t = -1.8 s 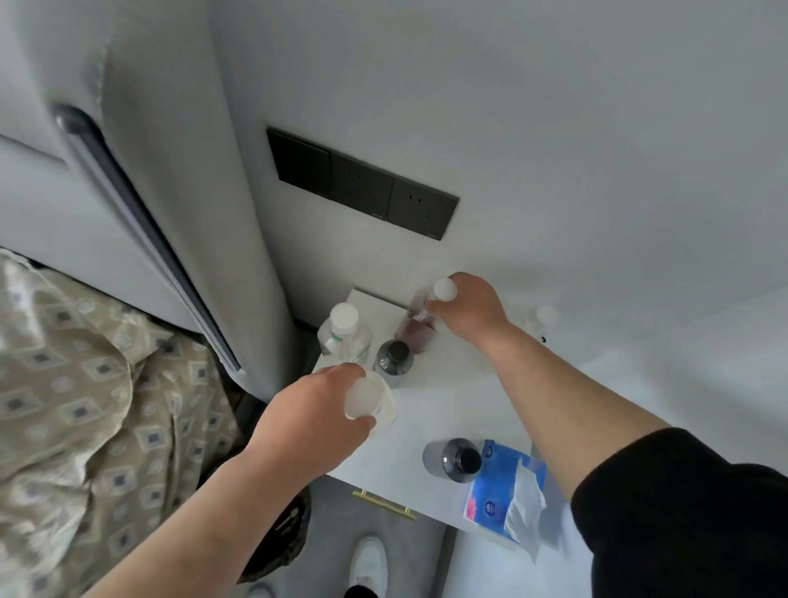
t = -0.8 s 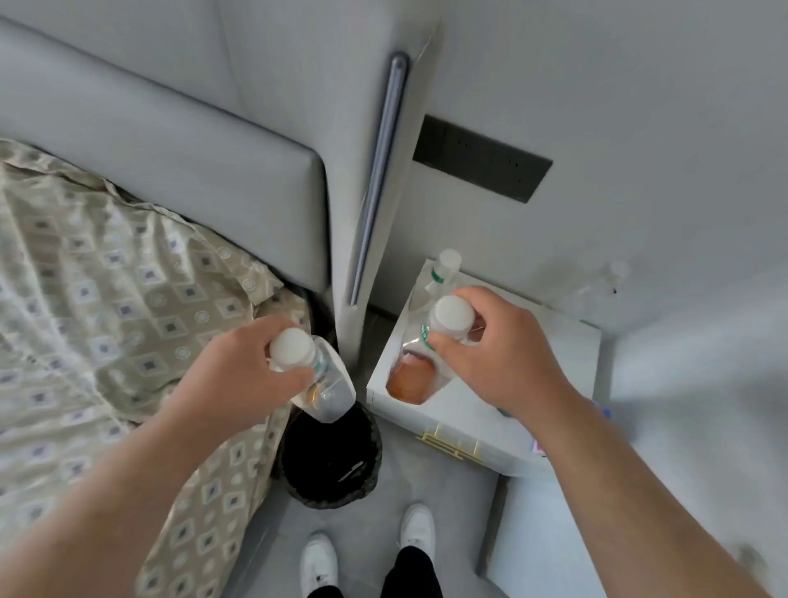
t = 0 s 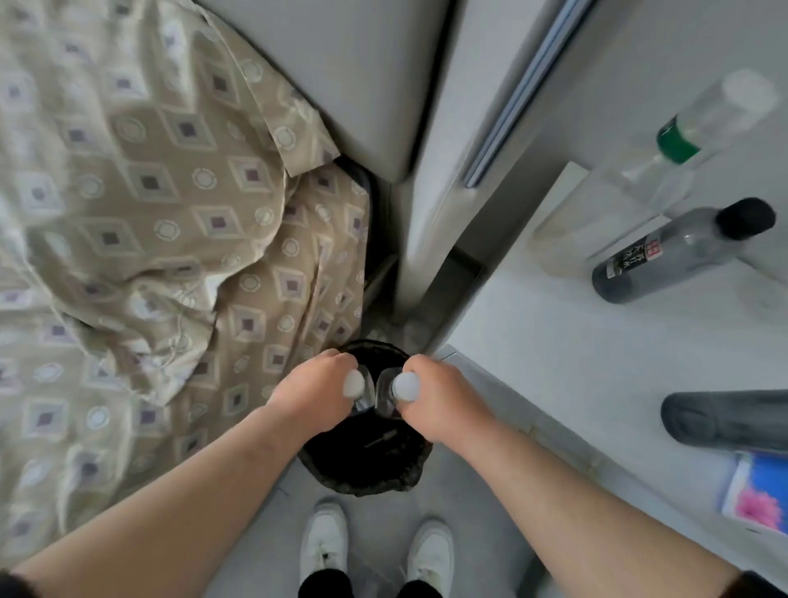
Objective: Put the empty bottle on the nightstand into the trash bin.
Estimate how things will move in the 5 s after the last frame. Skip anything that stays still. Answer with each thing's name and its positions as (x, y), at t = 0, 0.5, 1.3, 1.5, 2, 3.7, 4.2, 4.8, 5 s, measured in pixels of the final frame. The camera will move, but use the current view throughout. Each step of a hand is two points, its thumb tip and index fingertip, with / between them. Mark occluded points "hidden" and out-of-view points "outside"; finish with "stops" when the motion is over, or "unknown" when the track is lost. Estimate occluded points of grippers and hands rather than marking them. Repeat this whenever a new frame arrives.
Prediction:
clear white-capped bottle with green label: (640, 181) (640, 181) (640, 181) (640, 181) (640, 181) (368, 339) (349, 415) (355, 435) (356, 430)
dark gray bottle with black cap: (733, 419) (733, 419) (733, 419) (733, 419) (733, 419) (593, 378) (395, 426) (387, 423) (387, 423)
left hand: (347, 396)/(354, 373) (346, 384)/(356, 372) (346, 384)/(357, 373) (354, 384)/(358, 369) (559, 275)/(545, 252) (387, 323)/(326, 220) (340, 424)/(342, 397) (349, 438)/(345, 420) (347, 433)/(347, 417)
right hand: (404, 399)/(408, 384) (396, 390)/(394, 377) (395, 388)/(391, 377) (381, 390)/(391, 372) (693, 355)/(687, 330) (691, 383)/(705, 338) (405, 428)/(409, 408) (400, 419)/(395, 411) (394, 420)/(392, 408)

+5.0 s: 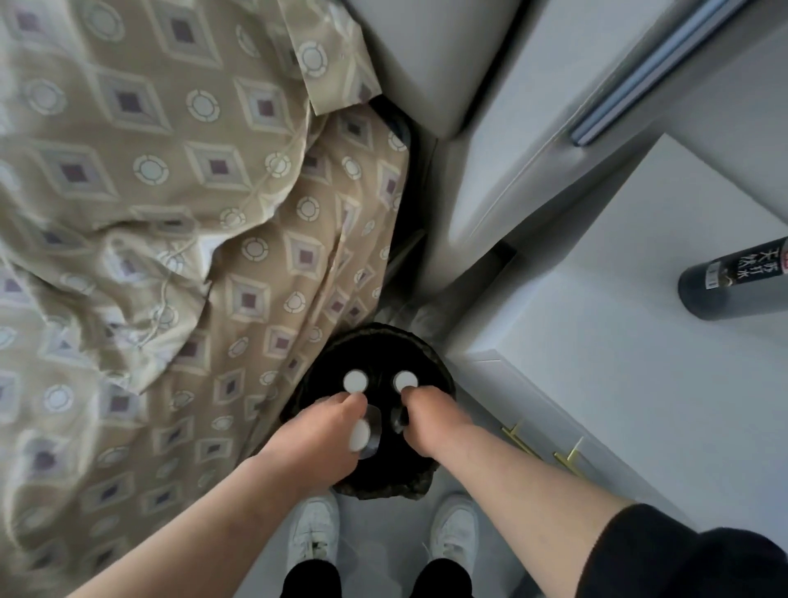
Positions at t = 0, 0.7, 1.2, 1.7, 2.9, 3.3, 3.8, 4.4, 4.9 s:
dark gray bottle with black cap: (741, 279) (741, 279) (741, 279) (741, 279) (676, 268) (609, 269) (466, 323) (337, 372) (344, 395)
clear empty bottle with white cap: hidden hidden hidden hidden outside outside outside (551, 339) (405, 411)
left hand: (357, 437)/(359, 418) (331, 429)/(342, 402) (335, 431)/(345, 404) (375, 428)/(356, 437) outside outside unknown
right hand: (409, 421)/(407, 406) (407, 425)/(401, 425) (410, 425)/(403, 436) (469, 467)/(473, 482) outside outside outside (620, 310)/(650, 195) (399, 353)/(411, 294)

